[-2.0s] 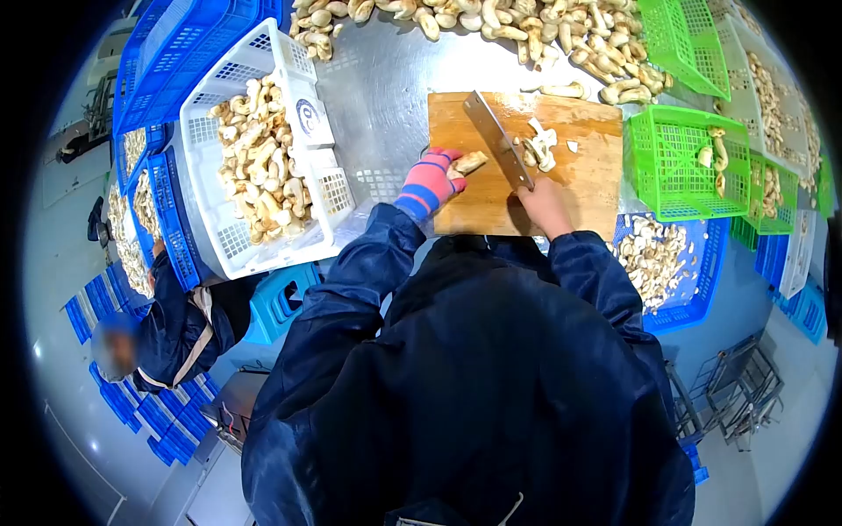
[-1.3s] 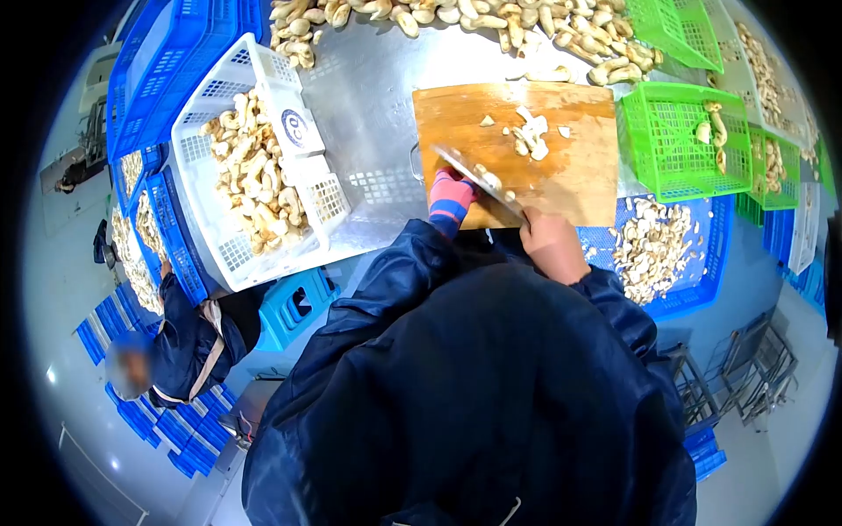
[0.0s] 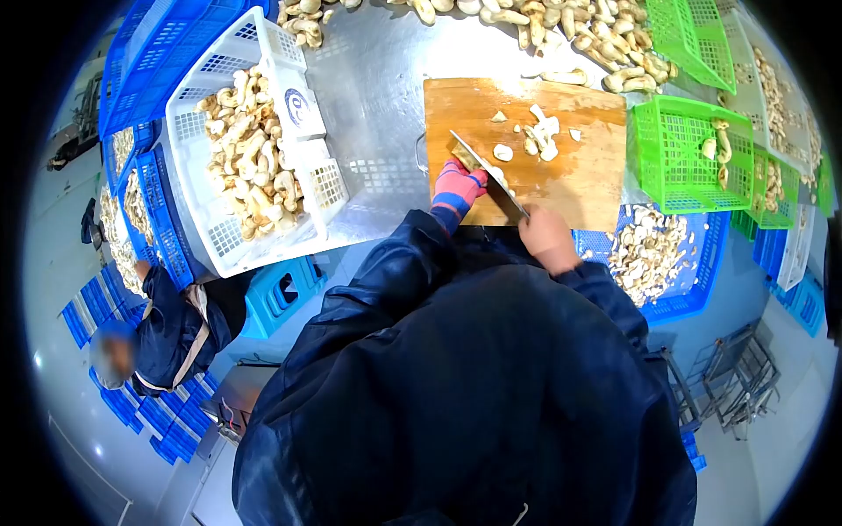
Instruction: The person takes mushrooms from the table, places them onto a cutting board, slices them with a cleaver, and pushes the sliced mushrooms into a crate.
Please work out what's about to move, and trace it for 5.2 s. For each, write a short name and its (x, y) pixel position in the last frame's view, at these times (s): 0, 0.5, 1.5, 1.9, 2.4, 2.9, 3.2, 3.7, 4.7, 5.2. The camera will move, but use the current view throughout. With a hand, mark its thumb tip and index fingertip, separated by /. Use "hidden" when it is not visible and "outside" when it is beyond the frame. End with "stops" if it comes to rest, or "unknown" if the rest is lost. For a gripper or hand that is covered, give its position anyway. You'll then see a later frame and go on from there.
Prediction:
steel cleaver: (487, 171) (598, 132) (593, 139) (524, 153) (509, 173) (492, 134) (499, 158) (497, 163) stops
short brownish mushroom: (464, 158) (471, 153) (457, 188) (451, 197) (444, 208) (437, 219) (441, 227) (433, 236) (444, 221) (456, 218)
curved pale mushroom: hidden hidden (471, 150) (458, 170) (465, 171) (464, 173) (457, 173) (451, 183) (447, 168) (461, 164)
left hand: (484, 172)/(472, 161) (477, 149)/(460, 138) (468, 158)/(476, 141) (468, 197)/(441, 167) (469, 198)/(453, 161) (460, 196)/(457, 172) (454, 200)/(463, 179) (439, 208)/(461, 177) (461, 184)/(449, 171) (469, 178)/(456, 173)
right hand: (525, 218)/(529, 217) (585, 199)/(592, 192) (587, 203)/(591, 198) (549, 213)/(551, 209) (546, 228)/(546, 230) (518, 191)/(522, 197) (528, 212)/(531, 219) (527, 216)/(528, 214) stops

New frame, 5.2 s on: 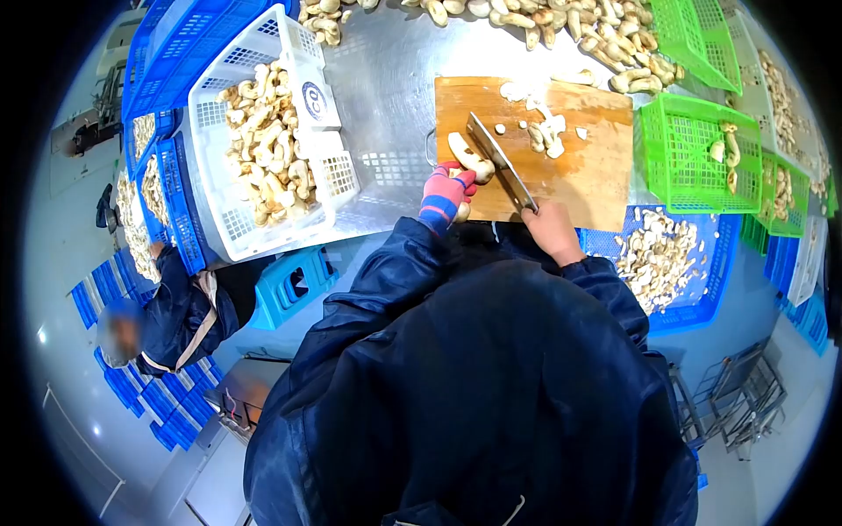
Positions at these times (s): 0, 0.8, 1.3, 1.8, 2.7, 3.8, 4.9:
steel cleaver: (499, 160) (509, 149) (505, 151) (509, 158) (494, 185) (522, 133) (523, 148)
short brownish mushroom: (462, 210) (472, 195) (475, 201) (480, 200) hidden (446, 210) hidden
left hand: (475, 171)/(463, 167) (480, 159)/(470, 155) (488, 167)/(475, 161) (483, 165)/(477, 165) (482, 174)/(476, 168) (454, 173)/(454, 173) (275, 117)/(251, 104)
right hand: (526, 211)/(526, 207) (535, 203)/(538, 204) (530, 201)/(534, 203) (542, 206)/(544, 203) (545, 232)/(548, 225) (546, 186)/(547, 183) (551, 199)/(550, 192)

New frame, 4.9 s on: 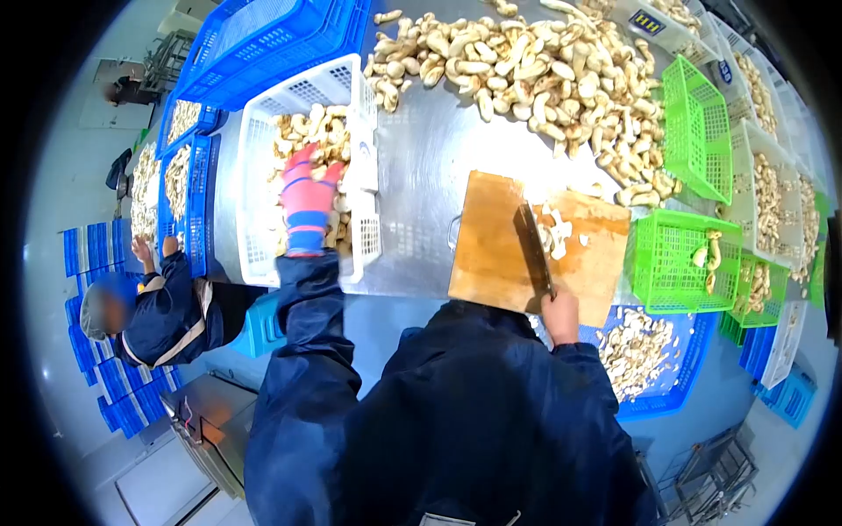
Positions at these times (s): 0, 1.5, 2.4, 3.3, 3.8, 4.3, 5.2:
steel cleaver: (533, 247) (508, 265) (579, 253) (552, 263) (531, 264) (520, 245) (512, 285)
small beige mushroom: hidden hidden (504, 231) (485, 234) hidden hidden (482, 297)
slender long-stemmed mushroom: (587, 189) (587, 189) (587, 189) (519, 211) (490, 246) (478, 241) (487, 254)
left hand: (338, 169)/(320, 148) (499, 248)/(491, 242) (509, 236)/(497, 217) (506, 214)/(514, 197) (484, 264)/(485, 241) (483, 261)/(472, 242) (493, 267)/(494, 261)
right hand: (549, 294)/(549, 288) (532, 309)/(537, 305) (570, 301)/(568, 301) (558, 320)/(557, 323) (554, 307)/(553, 305) (535, 292)/(535, 292) (533, 340)/(538, 333)

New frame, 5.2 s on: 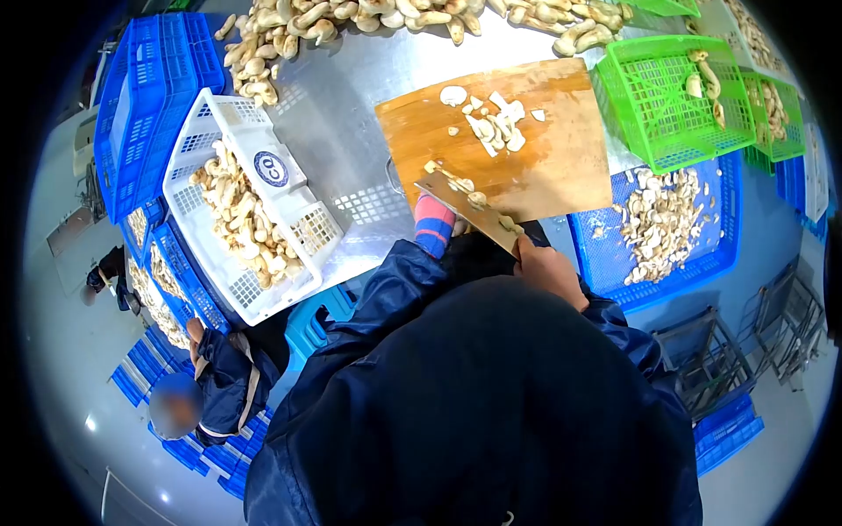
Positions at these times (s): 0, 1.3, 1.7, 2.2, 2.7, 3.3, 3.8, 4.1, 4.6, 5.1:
steel cleaver: (468, 210) (485, 150) (485, 149) (481, 152) (488, 154) (487, 156) (483, 153) stops
slender long-stemmed mushroom: (447, 178) (441, 182) (219, 220) hidden hidden hidden hidden hidden hidden hidden
bunch of whole mushrooms: (255, 79) (255, 79) (255, 79) (255, 62) (302, 52) (321, 44) (343, 71) (345, 93) stops
thick beige mushroom: hidden hidden hidden hidden hidden hidden hidden (291, 57) (385, 134) (447, 190)
left hand: (455, 190)/(455, 182) (442, 194)/(421, 186) (225, 213)/(199, 211) (268, 71)/(247, 86) (331, 65)/(313, 51) (278, 24)/(269, 26) (298, 52)/(295, 54) (305, 61)/(305, 63) (372, 144)/(377, 127) (439, 178)/(426, 164)
right hand: (521, 263)/(524, 251) (521, 196)/(524, 194) (521, 198)/(523, 192) (517, 201)/(514, 185) (520, 201)/(517, 185) (517, 204)/(516, 186) (516, 199)/(516, 187) (516, 201)/(515, 189) (520, 198)/(522, 189) (519, 197)/(523, 192)

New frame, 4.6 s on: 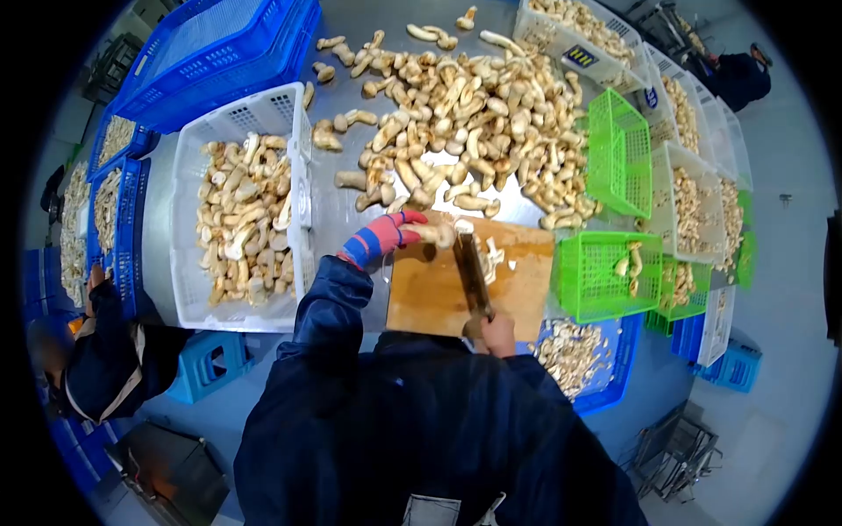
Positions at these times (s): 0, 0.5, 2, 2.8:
steel cleaver: (471, 274) (471, 274) (465, 282) (461, 300)
thick beige mushroom: (430, 234) (430, 294) (445, 277) (426, 277)
left hand: (419, 237)/(424, 225) (431, 282)/(422, 267) (445, 282)/(437, 277) (424, 276)/(423, 277)
right hand: (483, 317)/(485, 312) (485, 316)/(486, 314) (483, 326)/(482, 323) (483, 351)/(487, 342)

